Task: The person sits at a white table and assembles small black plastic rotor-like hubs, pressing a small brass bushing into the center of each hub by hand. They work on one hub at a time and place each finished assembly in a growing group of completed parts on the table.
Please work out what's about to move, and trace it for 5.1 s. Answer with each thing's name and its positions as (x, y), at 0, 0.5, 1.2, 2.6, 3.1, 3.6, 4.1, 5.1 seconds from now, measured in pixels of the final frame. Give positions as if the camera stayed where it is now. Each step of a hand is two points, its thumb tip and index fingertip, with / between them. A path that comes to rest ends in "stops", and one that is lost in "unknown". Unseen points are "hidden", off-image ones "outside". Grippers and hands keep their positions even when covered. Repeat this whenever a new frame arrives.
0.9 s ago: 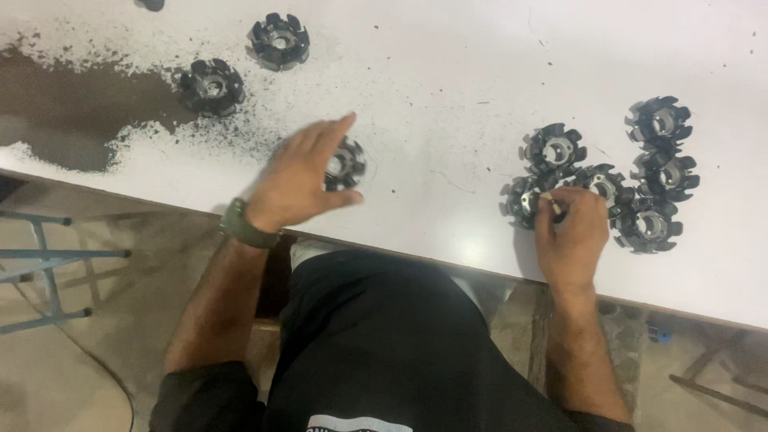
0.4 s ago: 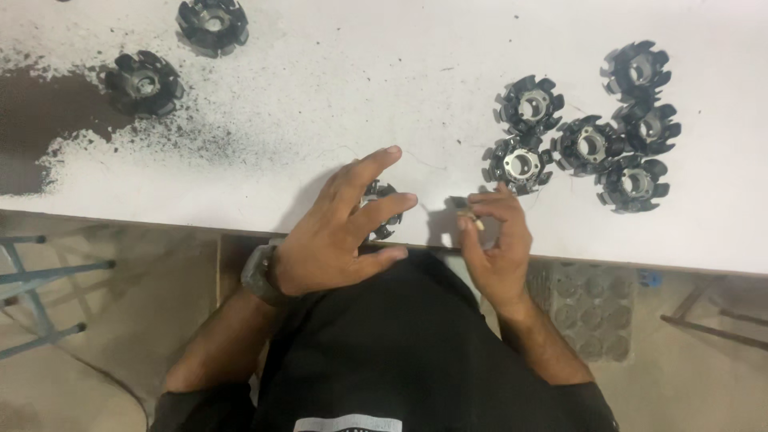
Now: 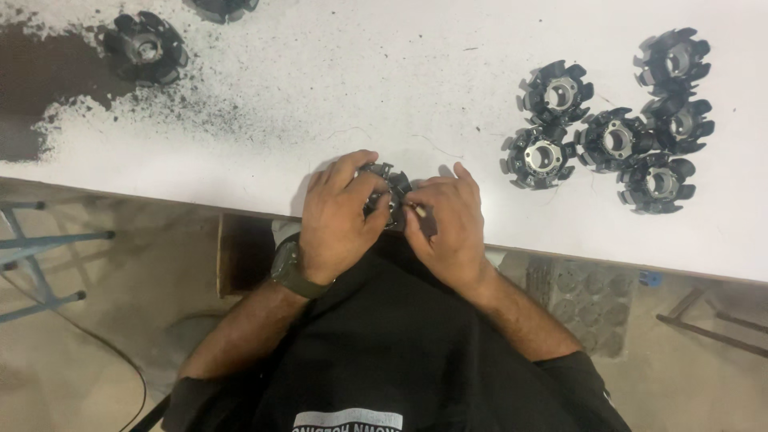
small blade tool with pale handle: (415, 209) (416, 214) (417, 206) (419, 207) (436, 202) (422, 201) (422, 200) (417, 208)
left hand: (385, 199)/(380, 190) (383, 196)/(381, 187) (387, 196)/(379, 191) (389, 194)/(383, 193) (356, 184)/(348, 167) (386, 186)/(373, 175) (372, 184)/(374, 171) (374, 200)/(373, 190)
right hand: (407, 210)/(412, 196) (409, 210)/(409, 200) (410, 206)/(413, 194) (414, 204)/(414, 195) (427, 199)/(434, 190) (416, 198)/(420, 186) (415, 200)/(418, 190) (409, 207)/(411, 198)

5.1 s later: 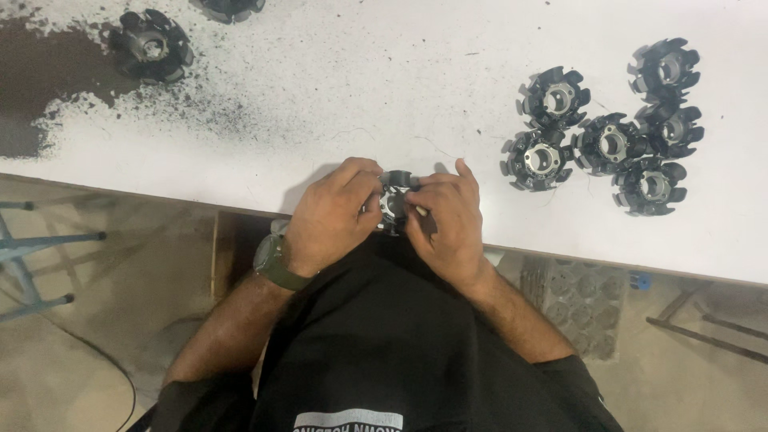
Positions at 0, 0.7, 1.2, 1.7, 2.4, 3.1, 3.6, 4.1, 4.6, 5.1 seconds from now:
black toothed hub with metal center: (390, 202) (397, 206) (492, 106) stops
black toothed hub with metal center: (228, 5) (253, 17) (269, 25) (397, 170) (403, 186) (405, 186) (399, 189) (400, 191) (410, 191) (409, 195)
small blade tool with pale handle: (419, 209) (452, 201) (476, 196) (470, 204) (432, 204) (429, 201) (430, 203) (439, 224) (462, 225) (437, 203)
left hand: (376, 200)/(375, 191) (385, 211)/(384, 200) (289, 79)/outside (387, 202)/(392, 123) (400, 190)/(397, 179) (404, 190)/(398, 184) (405, 191)/(399, 188) (397, 177)/(395, 153) (415, 182)/(418, 176) (393, 194)/(397, 184)
right hand: (410, 208)/(413, 199) (416, 207)/(411, 199) (469, 194)/(477, 187) (464, 207)/(478, 199) (424, 201)/(428, 191) (425, 202)/(429, 190) (426, 202)/(428, 193) (433, 222)/(439, 219) (457, 226)/(470, 219) (427, 201)/(435, 192)

